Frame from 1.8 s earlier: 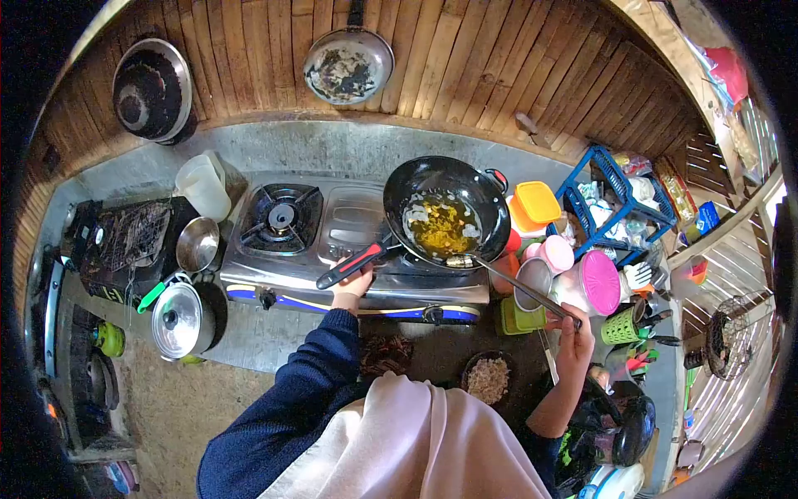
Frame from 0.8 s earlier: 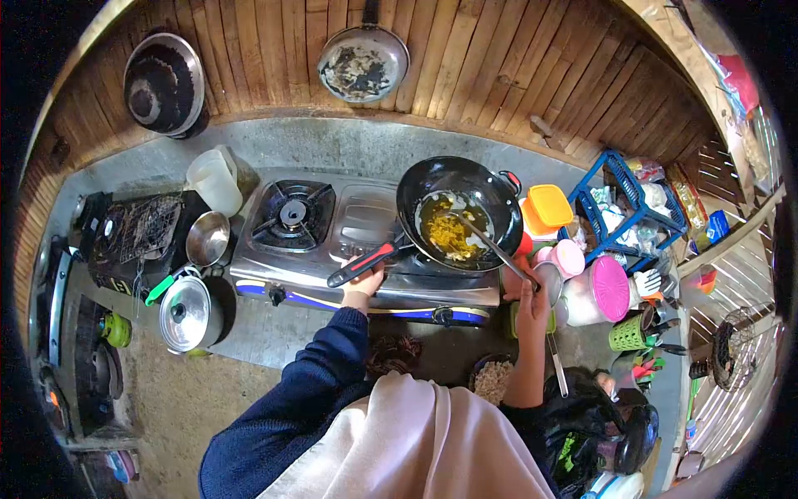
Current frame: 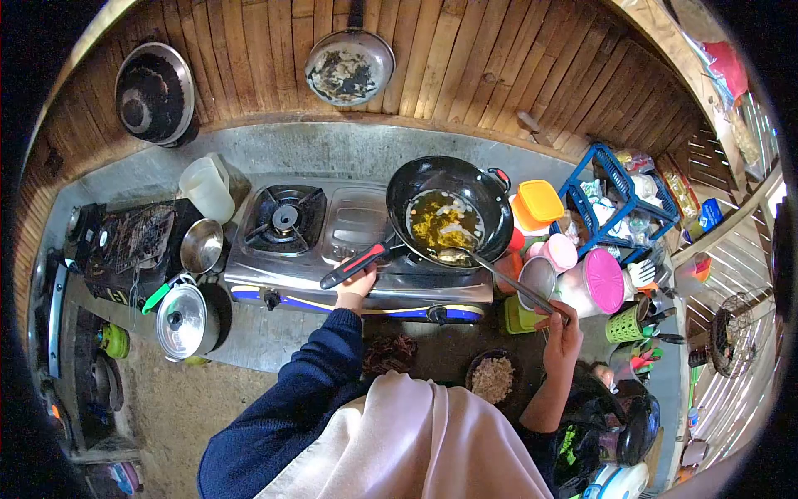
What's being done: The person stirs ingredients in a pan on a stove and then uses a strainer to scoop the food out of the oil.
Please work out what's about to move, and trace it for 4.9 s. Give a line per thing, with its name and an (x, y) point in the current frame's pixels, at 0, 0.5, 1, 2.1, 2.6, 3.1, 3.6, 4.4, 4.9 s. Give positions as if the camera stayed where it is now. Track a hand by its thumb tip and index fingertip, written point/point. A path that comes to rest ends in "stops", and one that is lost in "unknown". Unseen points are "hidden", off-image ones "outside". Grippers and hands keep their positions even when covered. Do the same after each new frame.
long-handled metal spatula: (501, 276) (495, 267) (484, 235) (516, 261) (473, 244) (487, 222) (513, 260) (479, 222) (514, 258)
right hand: (556, 312)/(553, 303) (535, 304)/(536, 293) (521, 265)/(522, 253) (557, 291)/(557, 283) (523, 273)/(519, 264) (512, 255)/(512, 244) (554, 291)/(555, 282) (504, 254)/(506, 239) (548, 288)/(551, 276)

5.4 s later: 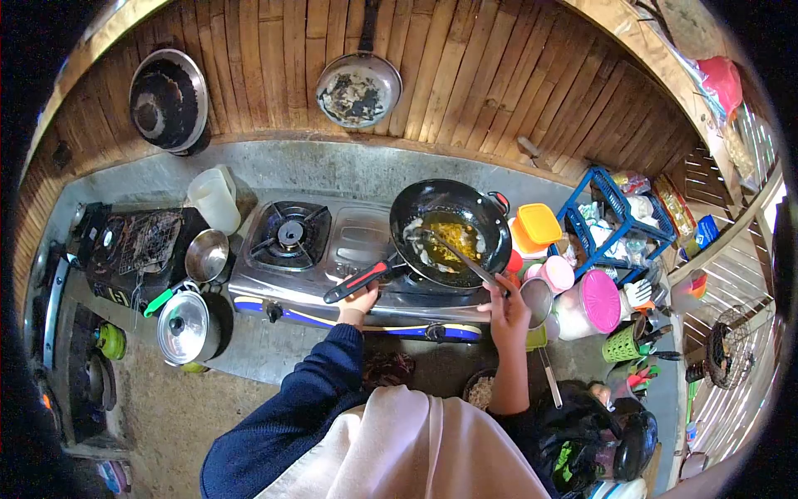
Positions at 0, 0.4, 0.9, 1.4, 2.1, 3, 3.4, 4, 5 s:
long-handled metal spatula: (464, 258) (480, 247) (501, 283) (464, 256) (504, 279) (478, 250) (494, 279) (502, 299) (488, 252)
right hand: (493, 290)/(496, 277) (489, 277)/(495, 262) (530, 317)/(532, 305) (497, 287)/(498, 274) (536, 308)/(539, 300) (495, 281)/(498, 269) (521, 311)/(524, 298) (549, 334)/(547, 323) (520, 284)/(522, 274)

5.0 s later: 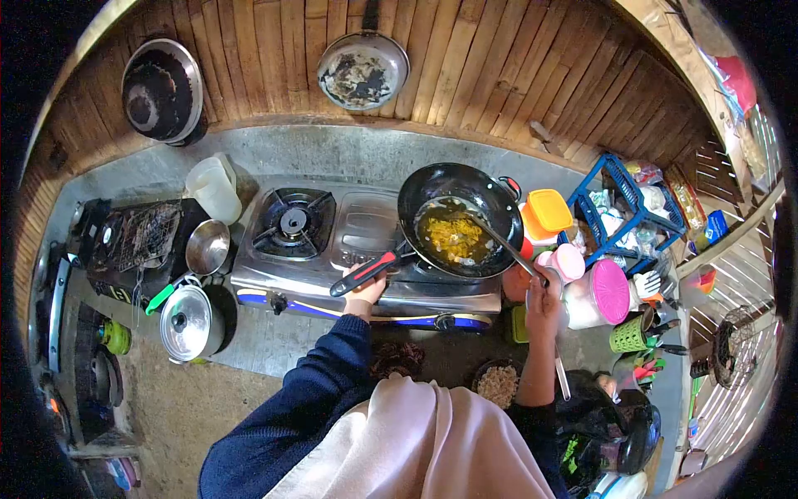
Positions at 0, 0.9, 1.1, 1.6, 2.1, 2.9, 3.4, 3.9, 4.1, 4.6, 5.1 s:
long-handled metal spatula: (503, 243) (509, 283) (517, 289) (505, 278) (480, 249) (514, 284) (504, 279) (483, 244) (485, 249) (510, 287) (505, 290)
right hand: (536, 278)/(537, 267) (557, 320)/(554, 309) (565, 322)/(561, 312) (547, 318)/(545, 307) (509, 292)/(511, 276) (550, 324)/(551, 312) (530, 322)/(533, 307) (494, 288)/(502, 267) (494, 292)/(502, 273) (528, 325)/(535, 309) (512, 327)/(521, 314)

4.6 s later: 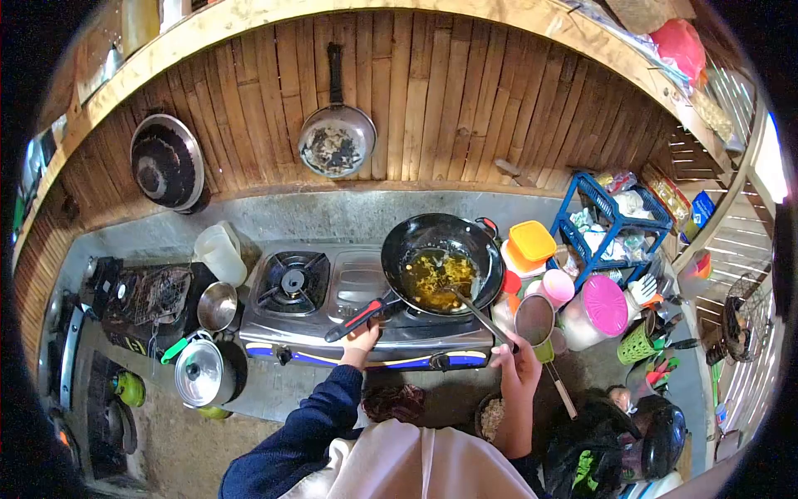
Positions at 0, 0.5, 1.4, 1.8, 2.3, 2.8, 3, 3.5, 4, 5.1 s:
long-handled metal spatula: (480, 316) (477, 319) (455, 292) (472, 308) (469, 297) (458, 284) (466, 294) (475, 318) (459, 305) (484, 315)
left hand: (374, 319)/(368, 316) (375, 321)/(369, 318) (377, 323)/(373, 323) (375, 328)/(370, 325) (382, 370)/(386, 371) (357, 335)/(340, 311) (358, 331)/(343, 310) (360, 330)/(356, 300) (361, 330)/(363, 305) (363, 330)/(366, 307)
right hand: (503, 349)/(508, 333) (488, 353)/(495, 339) (466, 335)/(474, 321) (489, 345)/(496, 330) (483, 335)/(486, 321) (465, 320)/(472, 303) (480, 326)/(484, 313) (501, 346)/(502, 338) (480, 337)/(482, 329) (517, 341)/(515, 334)

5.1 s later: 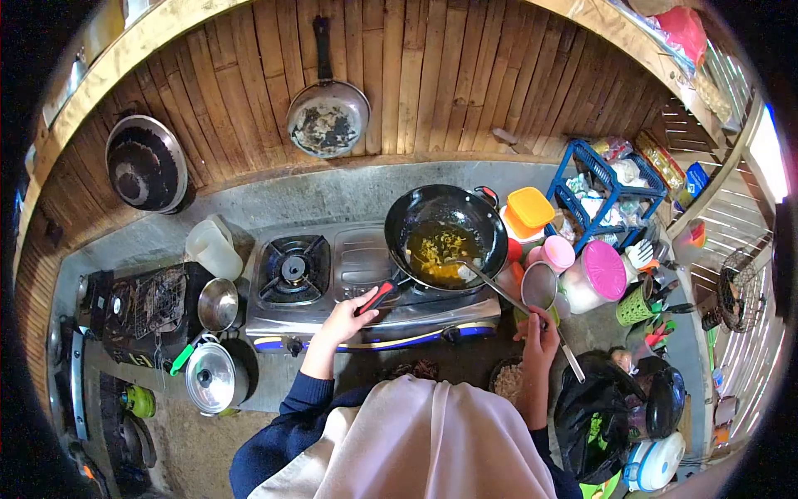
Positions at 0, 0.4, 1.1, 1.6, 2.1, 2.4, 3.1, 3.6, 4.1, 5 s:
long-handled metal spatula: (499, 291) (509, 297) (491, 285) (468, 256) (490, 279) (505, 295) (518, 311) (493, 293) (472, 261) (509, 299)
right hand: (532, 315)/(530, 307) (558, 321)/(552, 314) (525, 314)/(523, 305) (492, 287)/(492, 273) (521, 314)/(522, 301) (539, 326)/(538, 317) (561, 342)/(556, 334) (532, 329)/(531, 320) (497, 296)/(497, 281) (542, 333)/(542, 323)

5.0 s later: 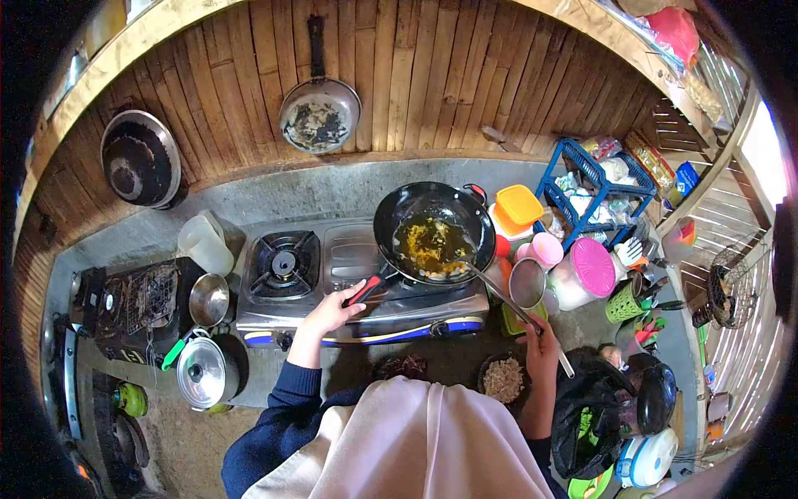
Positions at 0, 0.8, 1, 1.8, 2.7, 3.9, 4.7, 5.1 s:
long-handled metal spatula: (496, 292) (501, 302) (495, 299) (468, 257) (492, 289) (470, 282) (468, 260) (487, 288)
right hand: (529, 326)/(529, 316) (543, 337)/(542, 328) (538, 329)/(537, 321) (491, 284)/(489, 275) (526, 312)/(525, 305) (502, 310)/(502, 298) (492, 293)/(494, 281) (524, 317)/(524, 307)

